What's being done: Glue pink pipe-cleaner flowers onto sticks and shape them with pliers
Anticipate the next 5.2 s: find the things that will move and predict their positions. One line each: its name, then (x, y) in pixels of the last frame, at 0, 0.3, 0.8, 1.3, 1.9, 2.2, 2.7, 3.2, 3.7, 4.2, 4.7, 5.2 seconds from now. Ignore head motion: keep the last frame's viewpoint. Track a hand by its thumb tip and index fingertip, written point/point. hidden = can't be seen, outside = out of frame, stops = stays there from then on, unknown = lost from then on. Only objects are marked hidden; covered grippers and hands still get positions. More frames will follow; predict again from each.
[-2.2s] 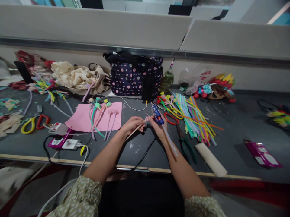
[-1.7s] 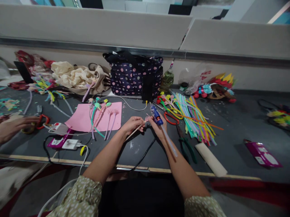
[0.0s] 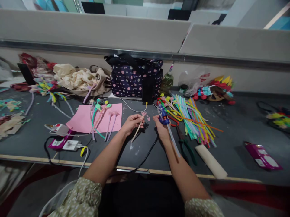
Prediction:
blue hot glue gun: (164, 116) (162, 116) (158, 117) (157, 118) (156, 118) (157, 117) stops
left hand: (144, 118)/(144, 119) (144, 118)/(143, 119) (145, 121)/(144, 123) (145, 124)/(144, 125) (145, 125)/(144, 126) (145, 124)/(144, 124) (142, 116)/(142, 117) (143, 117)/(142, 119) (142, 116)/(141, 115) (142, 117)/(141, 118) (141, 115)/(141, 116) (141, 115)/(140, 116)
right hand: (154, 116)/(156, 118) (153, 117)/(155, 119) (151, 119)/(152, 119) (151, 120)/(152, 120) (150, 121)/(151, 121) (151, 120)/(151, 120) (152, 118)/(152, 119) (151, 118)/(152, 119) (150, 118)/(150, 120) stops

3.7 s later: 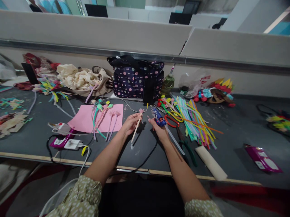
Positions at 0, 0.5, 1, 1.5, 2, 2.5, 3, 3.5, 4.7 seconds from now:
blue hot glue gun: (159, 118) (158, 118) (160, 119) (159, 119) (155, 121) (153, 122) stops
right hand: (151, 119)/(151, 121) (150, 119)/(151, 120) (152, 118)/(152, 120) (151, 118)/(151, 121) (148, 121)/(147, 124) (146, 123)/(146, 124) stops

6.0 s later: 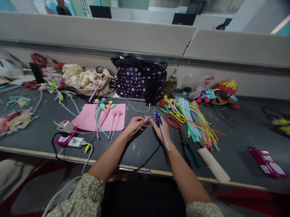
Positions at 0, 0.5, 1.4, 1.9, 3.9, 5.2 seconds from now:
left hand: (148, 121)/(146, 122) (145, 118)/(144, 119) (145, 119)/(145, 119) (146, 119)/(145, 119) (147, 127)/(147, 127) (149, 127)/(146, 128)

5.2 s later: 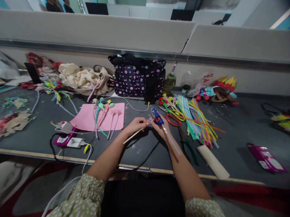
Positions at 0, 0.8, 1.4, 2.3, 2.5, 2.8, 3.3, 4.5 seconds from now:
pink pipe-cleaner flower on a stick: (136, 132) (137, 132) (139, 127) (138, 124) stops
left hand: (148, 126)/(145, 127) (148, 126)/(146, 126) (146, 118)/(144, 119) (142, 115)/(143, 116) stops

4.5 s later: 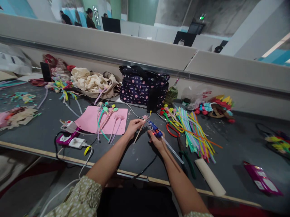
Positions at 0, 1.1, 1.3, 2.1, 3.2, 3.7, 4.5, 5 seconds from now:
blue hot glue gun: (155, 129) (164, 125) (163, 125) (153, 124) (160, 125) (164, 124) stops
left hand: (145, 122)/(146, 123) (144, 120)/(143, 122) (145, 121)/(144, 122) (144, 121)/(144, 122) (148, 125)/(147, 126) (148, 126)/(147, 127) (150, 130)/(149, 131) (150, 130)/(149, 132)
right hand: (148, 131)/(149, 132) (156, 126)/(157, 128) (156, 126)/(157, 127) (152, 129)/(154, 126) (151, 128)/(153, 127) (156, 125)/(157, 126) stops

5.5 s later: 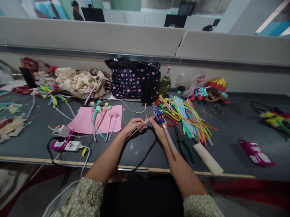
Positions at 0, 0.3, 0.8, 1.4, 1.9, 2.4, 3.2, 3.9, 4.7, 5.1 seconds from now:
blue hot glue gun: (159, 116) (159, 116) (158, 116) (158, 117) (157, 117) (158, 117) (156, 118) (149, 122) stops
left hand: (146, 124)/(145, 125) (146, 123)/(145, 125) (147, 124)/(146, 126) (146, 124)/(145, 126) (147, 124)/(146, 126) (146, 123)/(145, 125) (141, 117)/(141, 117) (139, 115)/(139, 116) stops
right hand: (151, 118)/(152, 119) (151, 118)/(152, 119) (151, 119)/(151, 119) (151, 119)/(152, 119) (151, 119)/(152, 120) (151, 119)/(152, 118) (149, 119)/(150, 120) (143, 124)/(143, 123) stops

